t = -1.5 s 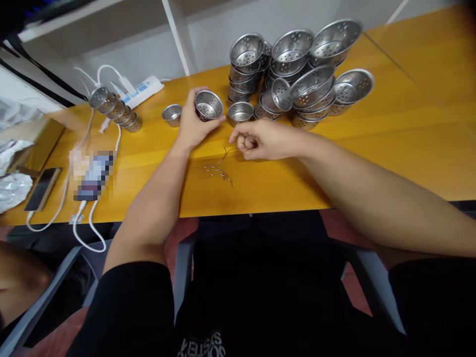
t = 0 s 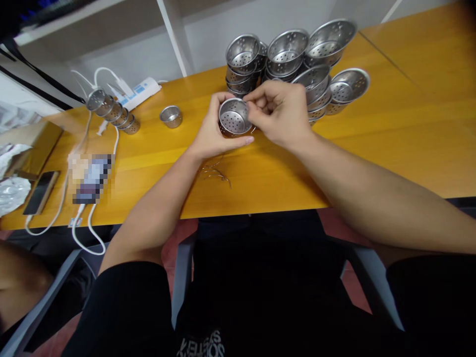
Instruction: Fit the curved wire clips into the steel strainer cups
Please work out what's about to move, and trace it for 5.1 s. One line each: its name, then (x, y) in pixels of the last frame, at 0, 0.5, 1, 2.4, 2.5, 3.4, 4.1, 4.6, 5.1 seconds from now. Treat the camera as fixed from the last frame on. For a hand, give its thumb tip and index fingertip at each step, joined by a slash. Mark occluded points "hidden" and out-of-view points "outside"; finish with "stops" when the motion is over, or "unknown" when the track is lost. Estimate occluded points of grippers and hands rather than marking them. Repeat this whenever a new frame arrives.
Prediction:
perforated steel strainer cup: (235, 117) (228, 117) (230, 118) (225, 113) (226, 114) (231, 97) (236, 104) stops
perforated steel strainer cup: (171, 117) (171, 117) (171, 117) (171, 117) (171, 117) (171, 117) (171, 117) (171, 117) (180, 111)
curved wire clip: (251, 120) (239, 114) (237, 120) hidden hidden hidden hidden hidden hidden
left hand: (254, 141)/(234, 101) (235, 140)/(235, 106) (244, 140)/(236, 105) (239, 134)/(229, 98) (239, 135)/(230, 100) (231, 113)/(221, 87) (233, 119)/(226, 93) (220, 105)/(204, 85) unknown
right hand: (233, 109)/(233, 103) (235, 117)/(235, 115) (232, 130)/(243, 120) (234, 134)/(228, 125) (233, 137)/(227, 127) (226, 141)/(218, 137) (229, 144)/(217, 149) (229, 157)/(223, 163) (231, 159)/(228, 166)

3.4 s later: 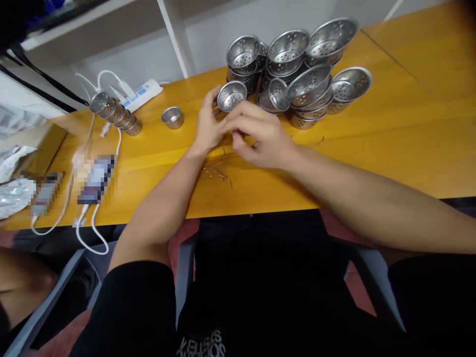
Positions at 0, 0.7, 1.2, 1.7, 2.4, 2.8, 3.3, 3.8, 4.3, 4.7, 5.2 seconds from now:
perforated steel strainer cup: (231, 97) (237, 105) (237, 107) (237, 107) (237, 107) (237, 107) (237, 107) (237, 107) (237, 107) (237, 107) hidden
perforated steel strainer cup: (173, 118) (173, 118) (173, 118) (181, 112) (193, 104) (195, 106) (195, 106) (196, 104) (210, 100) (215, 105) (227, 112)
curved wire clip: hidden hidden hidden hidden (300, 144) (299, 143) (298, 141) (271, 94) (241, 81) (246, 91) (245, 114)
left hand: (232, 113)/(222, 88) (234, 120)/(227, 94) (221, 106)/(205, 87) unknown
right hand: (227, 141)/(219, 138) (229, 144)/(218, 150) (230, 157)/(224, 163) (232, 160)/(229, 166) (316, 147)/(320, 149) (318, 151)/(319, 151) (313, 152)/(316, 147) (280, 130)/(267, 112) (223, 81)/(233, 82) (228, 95)/(231, 90) (226, 106)/(233, 106)

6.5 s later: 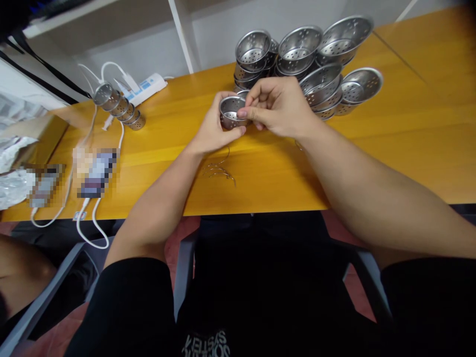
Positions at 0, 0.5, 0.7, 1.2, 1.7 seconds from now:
perforated steel strainer cup: (233, 112) (232, 109) (229, 108) (229, 106) (227, 104)
left hand: (236, 133)/(236, 99) (237, 132)/(233, 97) (234, 131)/(230, 93) (234, 129)/(228, 90) (236, 121)/(226, 85)
right hand: (232, 121)/(246, 111) (233, 103)/(239, 101) (235, 107)/(241, 108) (234, 124)/(231, 117) (237, 109)/(233, 105)

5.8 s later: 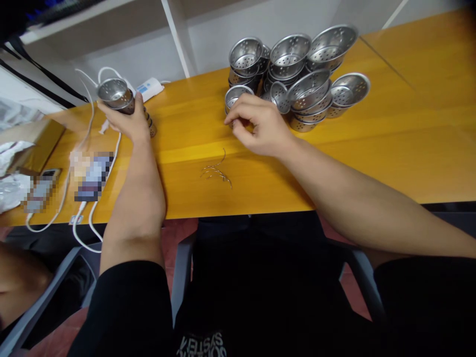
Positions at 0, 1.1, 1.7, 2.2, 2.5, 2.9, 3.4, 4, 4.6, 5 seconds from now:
perforated steel strainer cup: (114, 93) (201, 108) (204, 110) (195, 103) (195, 104) (198, 106) (198, 106) (196, 106) (193, 102) (193, 103)
perforated steel strainer cup: (124, 105) (205, 123) (208, 131) stops
curved wire clip: (224, 154) (224, 156) (236, 162) (227, 137) (229, 136) (229, 134) (229, 134) hidden hidden hidden
bunch of curved wire clips: (217, 174) (217, 174) (217, 174) (217, 174) (217, 174) (218, 171) (231, 166) (225, 162) stops
left hand: (156, 94)/(127, 71) (215, 117)/(200, 105) (216, 120)/(202, 106) (212, 113)/(192, 95) (212, 113)/(194, 96) (214, 117)/(195, 99) (215, 115)/(196, 99) (216, 116)/(194, 97) (207, 114)/(193, 92) (209, 114)/(189, 92)
right hand: (227, 130)/(225, 130) (230, 161)/(228, 163) (251, 169)/(247, 166) (243, 160)/(241, 162) (238, 150)/(232, 147) (221, 177)/(224, 171) (243, 163)/(244, 164) (232, 152)/(231, 155) (230, 150)/(229, 155) (230, 151)/(227, 156)

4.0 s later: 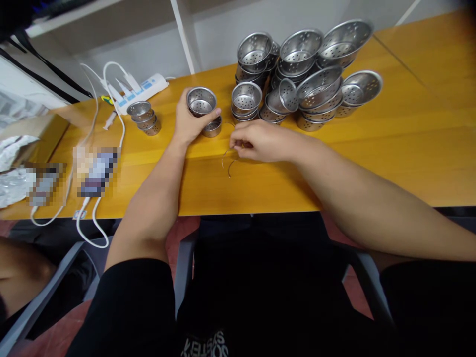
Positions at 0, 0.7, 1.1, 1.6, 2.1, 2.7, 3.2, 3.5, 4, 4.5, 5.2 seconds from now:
perforated steel strainer cup: (201, 102) (198, 99) (198, 99) (198, 98) (197, 96) (222, 104) (232, 108) (234, 109) (226, 107) (230, 108) (228, 105)
curved wire clip: hidden hidden hidden hidden (227, 132) (243, 101) (250, 113) (250, 113) (235, 112) (237, 114) hidden
left hand: (221, 113)/(199, 94) (212, 111)/(198, 89) (214, 111)/(194, 88) (216, 105)/(193, 87) (213, 109)/(192, 83) (239, 129)/(220, 87) (247, 142)/(231, 89) (249, 140)/(234, 91) (242, 126)/(234, 96) (249, 130)/(236, 96) (244, 125)/(231, 90)
right hand: (237, 150)/(236, 153) (235, 148)/(233, 153) (234, 149)/(231, 154) (239, 148)/(237, 151) (229, 137)/(229, 138) (228, 111)/(228, 101) (238, 101)/(235, 104) (238, 99)/(234, 96) (227, 115)/(230, 107) (227, 115)/(238, 112) (231, 107)/(237, 101)

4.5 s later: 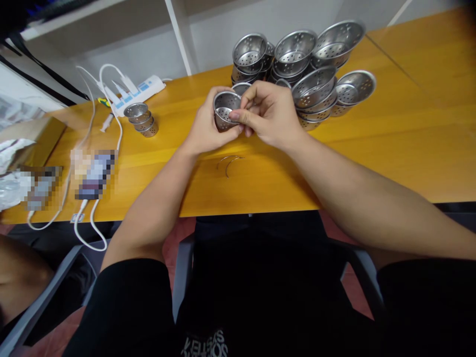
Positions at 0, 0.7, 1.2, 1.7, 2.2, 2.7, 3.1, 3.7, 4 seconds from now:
perforated steel strainer cup: (227, 109) (224, 106) (222, 105) (221, 104) (224, 101) (229, 81) (242, 89) stops
perforated steel strainer cup: (209, 127) (209, 127) (209, 127) (209, 127) (209, 127) (209, 127) (209, 127) (208, 123) (203, 111)
left hand: (245, 130)/(232, 97) (240, 125)/(227, 91) (238, 122)/(224, 88) (237, 123)/(221, 87) (239, 118)/(223, 85) (237, 101)/(218, 58) (244, 108)/(240, 91) (223, 133)/(201, 95) (219, 125)/(200, 94)
right hand: (222, 115)/(234, 112) (227, 108)/(233, 101) (237, 108)/(228, 102) (230, 119)/(219, 107) (231, 123)/(217, 92) (247, 91)/(240, 71) (238, 95)/(234, 85) (228, 161)/(222, 154) (238, 156)/(238, 160)

